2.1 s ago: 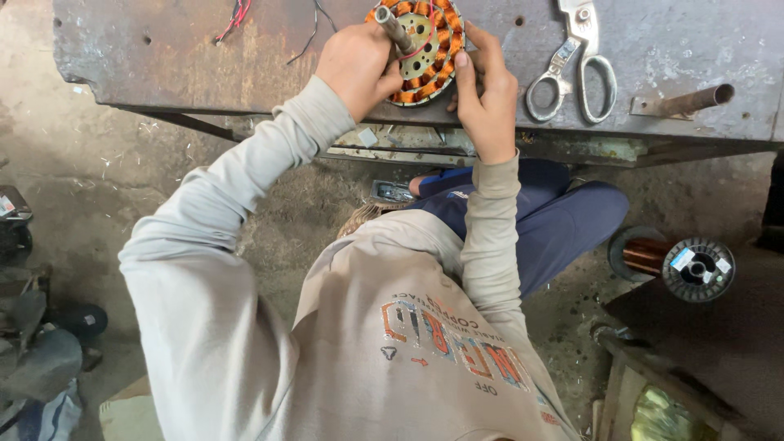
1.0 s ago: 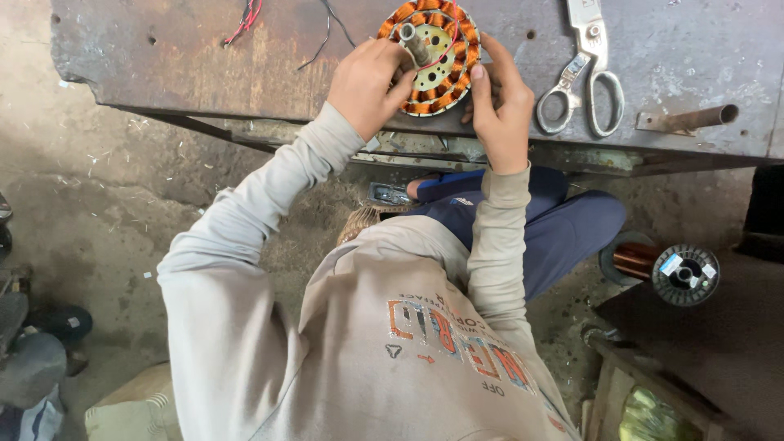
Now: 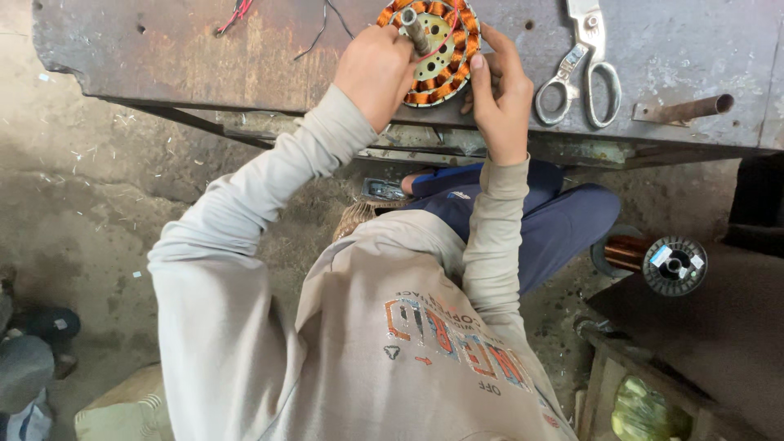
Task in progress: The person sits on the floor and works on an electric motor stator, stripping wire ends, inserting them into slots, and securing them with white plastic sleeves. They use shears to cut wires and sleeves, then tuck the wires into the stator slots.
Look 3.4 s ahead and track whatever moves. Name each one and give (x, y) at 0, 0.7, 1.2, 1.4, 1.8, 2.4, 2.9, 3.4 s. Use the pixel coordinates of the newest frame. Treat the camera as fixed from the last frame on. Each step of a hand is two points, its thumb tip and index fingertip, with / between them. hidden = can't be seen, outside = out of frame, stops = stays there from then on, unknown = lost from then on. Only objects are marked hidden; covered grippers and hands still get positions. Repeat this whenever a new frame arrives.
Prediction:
round stator with copper coils: (428, 49) (424, 51) (410, 55) (409, 58) (412, 59) (413, 61) (417, 58) (432, 61)
left hand: (410, 67)/(401, 59) (400, 98)/(374, 59) (384, 108)/(368, 75) (386, 110)/(369, 79) (384, 111)/(365, 72) (389, 112)/(371, 76) (390, 112)/(375, 77) (396, 99)/(386, 70)
right hand: (476, 59)/(480, 27) (476, 64)/(483, 35) (409, 90)/(401, 77) (414, 96)/(404, 82) (415, 101)/(403, 70) (415, 99)/(400, 77) (415, 93)/(403, 62) (451, 78)/(470, 57)

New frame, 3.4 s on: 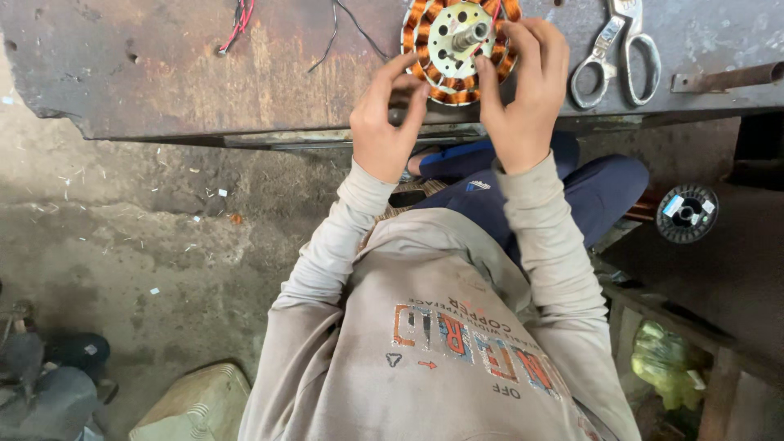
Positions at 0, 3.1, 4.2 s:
round stator with copper coils: (461, 44) (442, 33) (442, 33)
black wire with white sleeve: (350, 16) outside (349, 120)
left hand: (423, 90)/(410, 60) outside (262, 85)/(235, 38)
right hand: (482, 60)/(505, 36) (295, 2)/outside (379, 176)/(382, 112)

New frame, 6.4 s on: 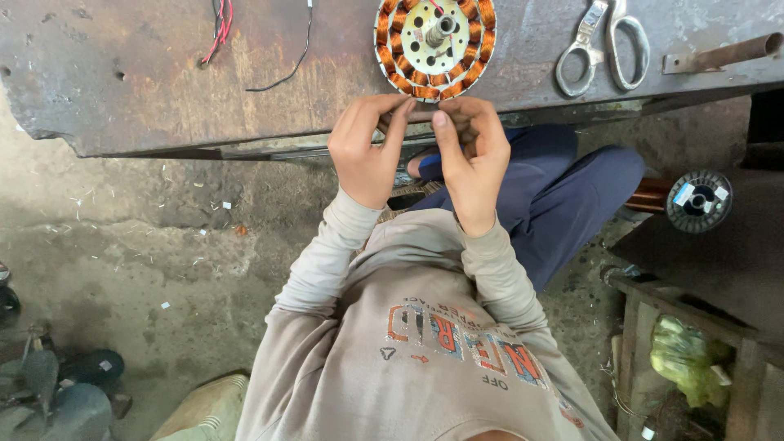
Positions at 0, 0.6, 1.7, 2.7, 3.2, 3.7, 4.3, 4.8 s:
black wire with white sleeve: (420, 113) (428, 122) hidden hidden hidden hidden (442, 131) (443, 126)
left hand: (411, 109)/(401, 96) (405, 137)/(400, 125) (399, 118)/(386, 113) (391, 125)/(384, 116) (398, 135)/(392, 126) (406, 140)/(399, 132) (394, 133)/(387, 124) (394, 122)/(386, 116)
right hand: (438, 117)/(445, 105) (422, 124)/(428, 114) (414, 115)/(408, 104) (409, 123)/(407, 115) (411, 123)/(410, 113) stops

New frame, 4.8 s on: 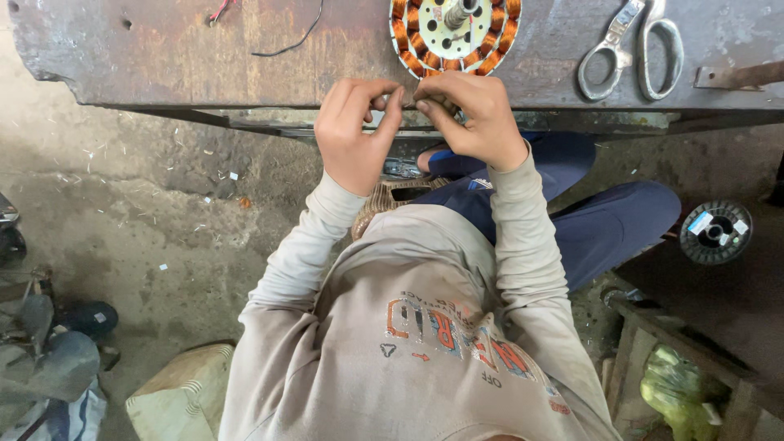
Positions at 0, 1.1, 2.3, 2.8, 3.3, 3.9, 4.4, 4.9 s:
black wire with white sleeve: (453, 111) (454, 115) (451, 108) (450, 108) (449, 109) (448, 107) (447, 122) (446, 137)
left hand: (403, 104)/(396, 97) (414, 128)/(407, 120) (414, 122)/(407, 114) (413, 123)/(405, 116) (410, 118)/(402, 114) (400, 102)/(392, 95) (400, 111)/(393, 97) (403, 89)/(396, 85)

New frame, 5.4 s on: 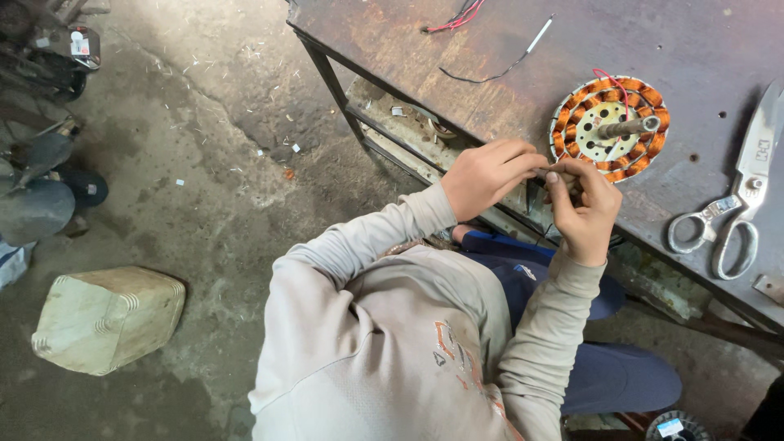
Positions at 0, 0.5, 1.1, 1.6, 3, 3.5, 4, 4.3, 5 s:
black wire with white sleeve: (549, 225) (549, 227) (548, 229) (549, 231) (552, 228) (553, 228) (555, 229) (559, 229) (557, 197)
left hand: (526, 177)/(541, 163) (539, 168)/(538, 183) (531, 181)/(540, 165) (529, 185)/(536, 171) (530, 180)/(544, 160) (531, 185)/(540, 167) (540, 172)/(544, 182) (530, 188)/(538, 174) (556, 191)/(567, 173)
right hand: (550, 175)/(556, 168) (550, 176)/(555, 168) (550, 177)/(553, 171) (551, 179)/(554, 172) (552, 178)/(556, 170) (552, 177)/(555, 170) (553, 178)/(557, 170) (556, 182)/(559, 174) (658, 224)/(675, 220)

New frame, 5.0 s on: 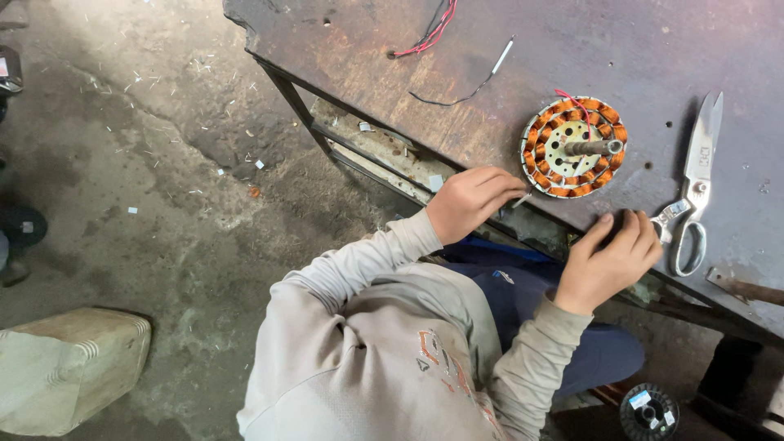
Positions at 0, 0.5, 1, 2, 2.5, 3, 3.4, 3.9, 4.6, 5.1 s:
large metal shears: (696, 192) (668, 193) (664, 218) (487, 266) (488, 261) (481, 264) (550, 281) (682, 191) (696, 185) (696, 185)
black wire with white sleeve: (518, 205) (517, 197) (511, 193) (509, 193) (503, 194) (499, 196) (505, 186) (519, 184) (505, 202) (546, 203)
left hand: (517, 198)/(526, 181) (504, 180)/(506, 166) (484, 171)/(489, 164) (478, 178)/(483, 174) (478, 177)/(482, 174) (477, 177)/(480, 172) (474, 162)/(472, 170) (516, 176)/(517, 167) (521, 176)/(511, 169) (518, 167)/(531, 141)
right hand: (611, 220)/(626, 215) (649, 255)/(668, 239) (616, 272)/(644, 265) (450, 319)/(466, 315) (452, 303)/(473, 315) (443, 305)/(465, 311) (500, 317)/(508, 303) (629, 221)/(649, 241) (495, 210)/(500, 207) (541, 216)/(543, 208)

